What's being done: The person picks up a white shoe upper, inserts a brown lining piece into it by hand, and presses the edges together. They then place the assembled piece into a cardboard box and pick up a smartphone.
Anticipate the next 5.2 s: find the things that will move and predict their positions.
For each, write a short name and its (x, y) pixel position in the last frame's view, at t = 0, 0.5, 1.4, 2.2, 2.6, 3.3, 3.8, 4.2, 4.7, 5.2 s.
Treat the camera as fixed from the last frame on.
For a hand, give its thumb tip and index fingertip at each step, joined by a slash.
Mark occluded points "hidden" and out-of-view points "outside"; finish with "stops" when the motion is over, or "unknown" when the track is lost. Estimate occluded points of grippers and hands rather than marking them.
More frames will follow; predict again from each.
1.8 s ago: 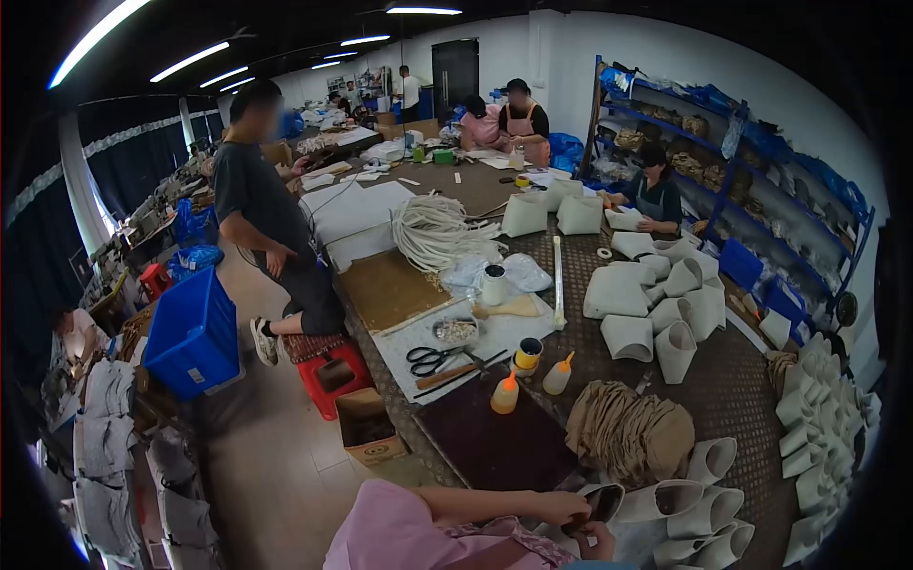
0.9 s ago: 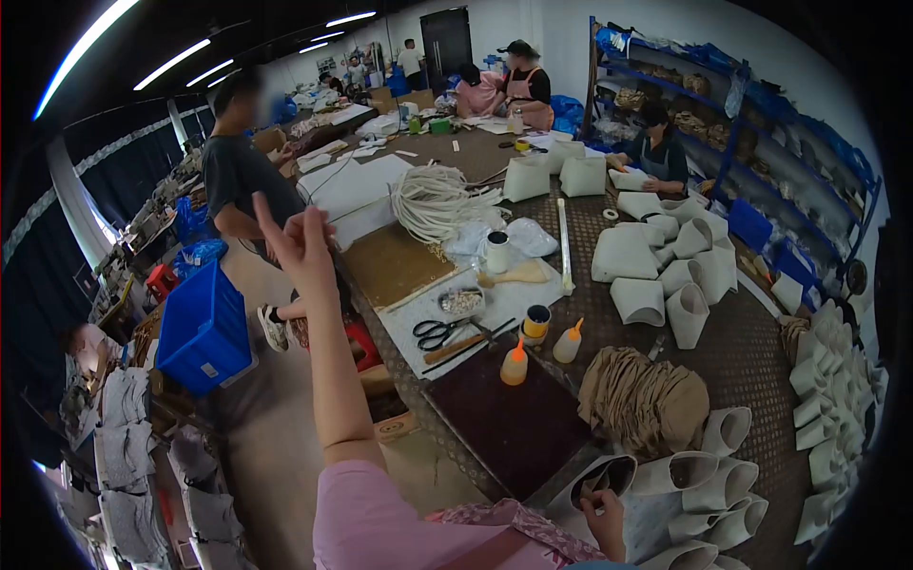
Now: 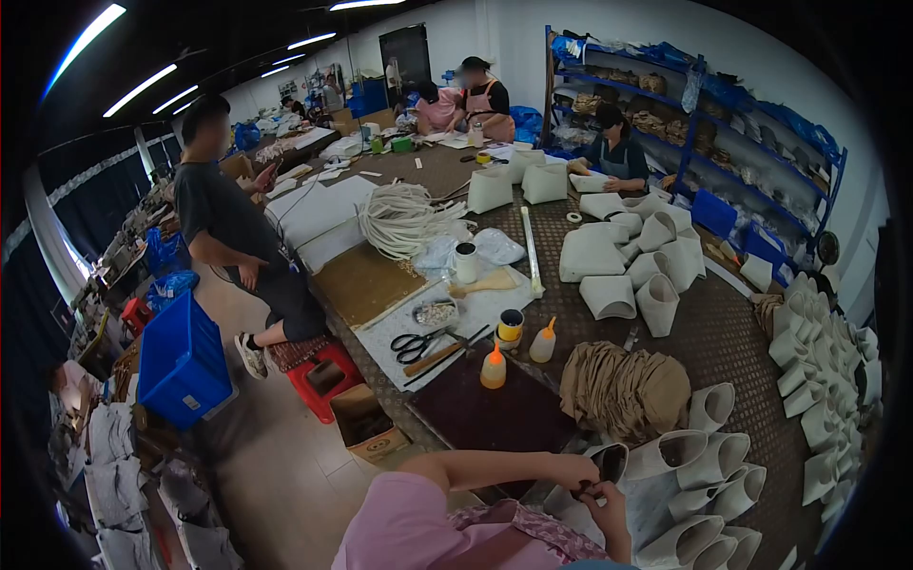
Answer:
left hand: (576, 491)/(584, 486) (563, 482)/(575, 486) (562, 475)/(571, 481) (571, 480)/(582, 480) (570, 490)/(573, 481) (579, 492)/(585, 486) (582, 497)/(582, 489) (581, 496)/(580, 490) (574, 499)/(571, 497) (575, 483)/(583, 473)

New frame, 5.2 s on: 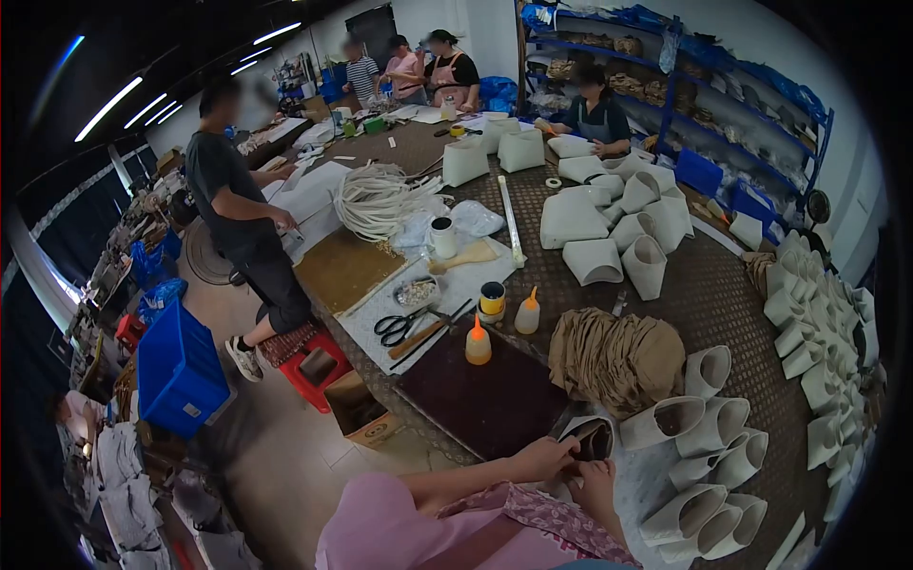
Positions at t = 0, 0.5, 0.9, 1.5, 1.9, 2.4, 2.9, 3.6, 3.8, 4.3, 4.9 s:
white shoe upper: (585, 446) (589, 448) (572, 470) (598, 472) (596, 453) stops
brown lining piece: (591, 439) (587, 454) (585, 464) (608, 462) (601, 445) stops
left hand: (568, 460)/(576, 449) (598, 456)/(604, 454) (608, 445)/(612, 445) (584, 463)/(607, 434) (573, 471)/(595, 461) (580, 463)/(582, 458) (578, 458)/(586, 456) (573, 469)/(577, 464) stops
right hand: (571, 481)/(572, 472) (566, 479)/(568, 475) (583, 497)/(580, 494) (624, 478)/(625, 470) (588, 482)/(593, 473) (584, 476)/(593, 457) (582, 476)/(586, 469) (589, 479)/(592, 471) (590, 476)/(592, 470) (580, 482)/(586, 472) (589, 470)/(589, 465)

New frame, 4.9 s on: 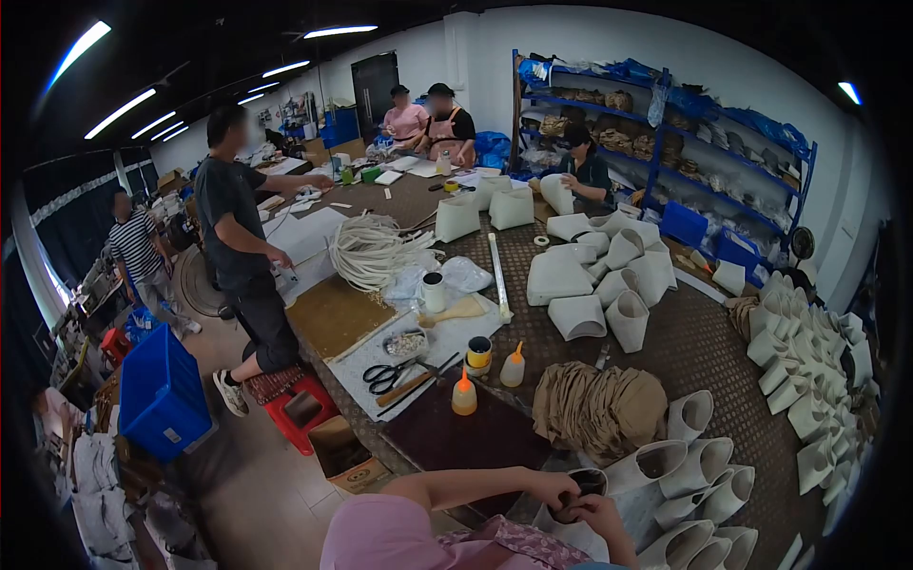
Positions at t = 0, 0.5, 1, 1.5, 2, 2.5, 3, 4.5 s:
brown lining piece: (586, 486) (585, 483) (586, 486) (587, 488) (583, 488) (584, 487) (585, 487) (580, 503)
left hand: (557, 510)/(566, 505) (550, 508)/(557, 504) (547, 499)/(558, 507) (545, 502)/(560, 507) (554, 510)/(559, 502) (561, 513)/(563, 506) (564, 513)/(561, 509) (577, 477)/(588, 479)
right hand: (572, 512)/(572, 507) (561, 511)/(564, 507) (564, 520)/(570, 511) (563, 523)/(572, 514) (568, 517)/(576, 514) (568, 517)/(577, 513) (572, 521)/(581, 510) (589, 533)/(591, 527)

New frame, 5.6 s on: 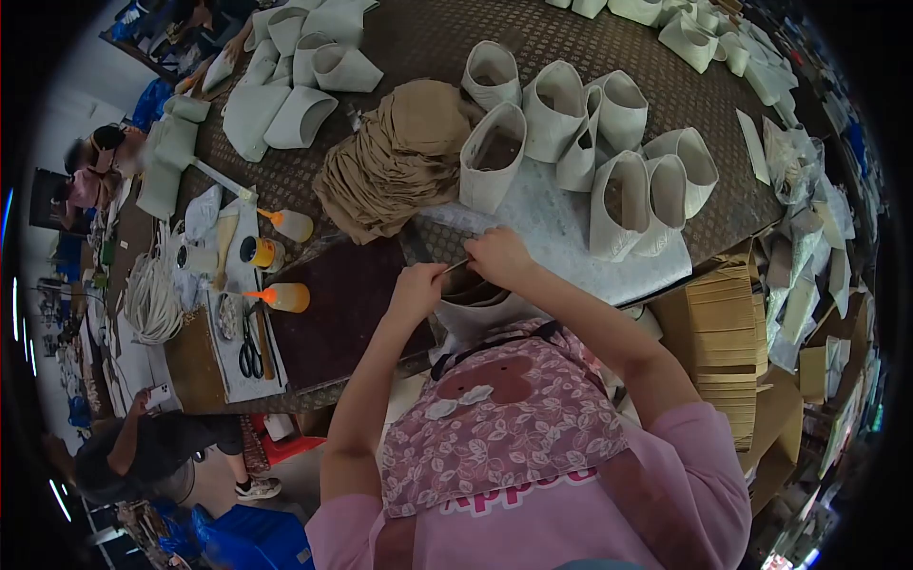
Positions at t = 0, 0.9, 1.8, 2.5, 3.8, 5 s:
brown lining piece: (469, 286) (486, 276) (484, 297) (478, 296) (463, 291) (483, 280)
left hand: (444, 278)/(446, 266) (471, 263)/(469, 258) (442, 304)/(443, 304) (451, 304)/(435, 277) (451, 277)/(444, 272) (476, 262)/(475, 255)
right hand: (473, 267)/(478, 258) (504, 251)/(496, 241) (513, 267)/(507, 264) (487, 292)/(473, 257) (468, 274)/(475, 266) (501, 264)/(497, 248)

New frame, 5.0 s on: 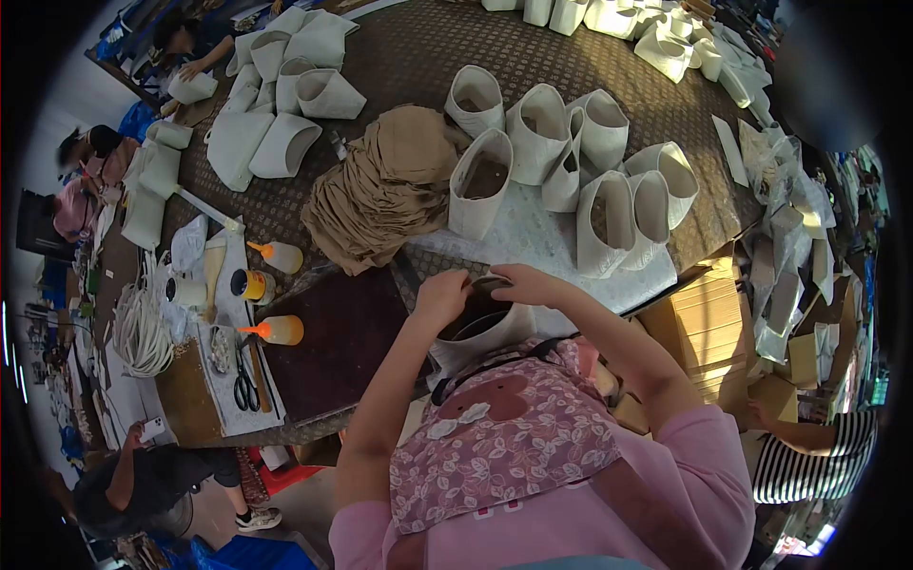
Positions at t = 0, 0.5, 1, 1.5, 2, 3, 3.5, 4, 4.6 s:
white shoe upper: (482, 319) (481, 325) (481, 326) (476, 337) (484, 333) hidden hidden hidden hidden
brown lining piece: (478, 306) (481, 311) (480, 318) (475, 326) (487, 348) hidden hidden hidden hidden
white shoe upper: (605, 224) (605, 224) (605, 224) (605, 224) (605, 224) (605, 224) (544, 263) (476, 278) (476, 293)
brown lining piece: hidden hidden hidden hidden hidden hidden hidden (396, 155) (342, 287)
left hand: (471, 290)/(468, 283) (476, 297)/(474, 291) (480, 297)/(476, 294) (443, 327)/(437, 324) (436, 354)/(433, 343) (507, 334)/(510, 321) (345, 281)/(344, 270) (423, 173)/(418, 172) (362, 328)/(347, 296)
right hand: (495, 290)/(489, 274) (508, 289)/(500, 283) (496, 297)/(498, 292) (500, 308)/(498, 302) (530, 334)/(531, 330) (631, 291)/(648, 252) (539, 280)/(543, 267) (472, 327)/(457, 313) (480, 339)/(462, 315)

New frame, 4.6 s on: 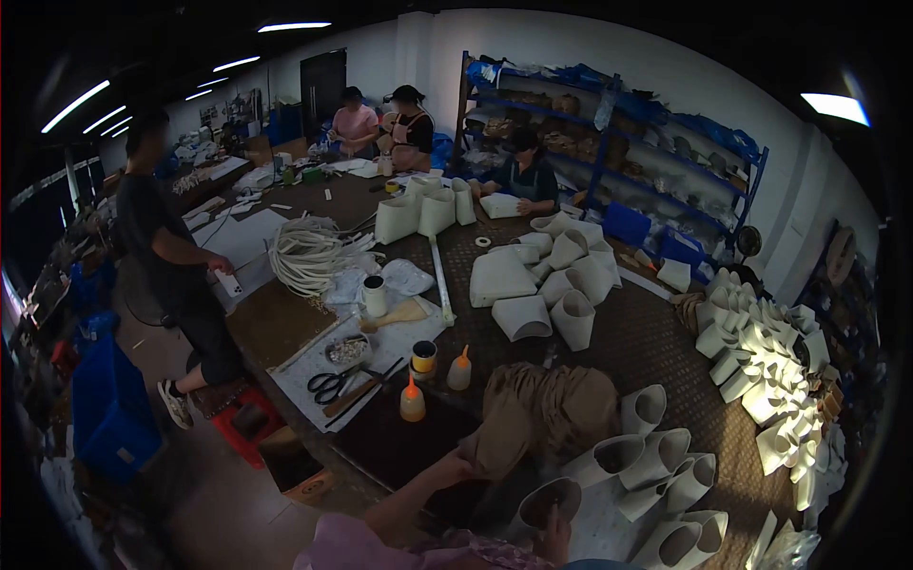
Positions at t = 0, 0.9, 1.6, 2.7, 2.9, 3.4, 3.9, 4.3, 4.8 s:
brown lining piece: (498, 435) (525, 447) (570, 506) (560, 491) stops
left hand: (482, 465)/(490, 441) (513, 461)/(528, 450) (564, 512)/(570, 493) (553, 495)/(559, 483) (551, 498)/(558, 488) (535, 507)/(540, 502) (534, 512)/(543, 506) (525, 503)/(531, 505) (522, 504)/(531, 512)
right hand: (529, 535)/(540, 514) (533, 533)/(540, 525) (535, 538)/(543, 529) (546, 517)/(549, 499) (542, 524)/(545, 509) (541, 523)/(547, 511) (545, 521)/(546, 518) (531, 518)/(537, 514) (529, 528)/(534, 521)

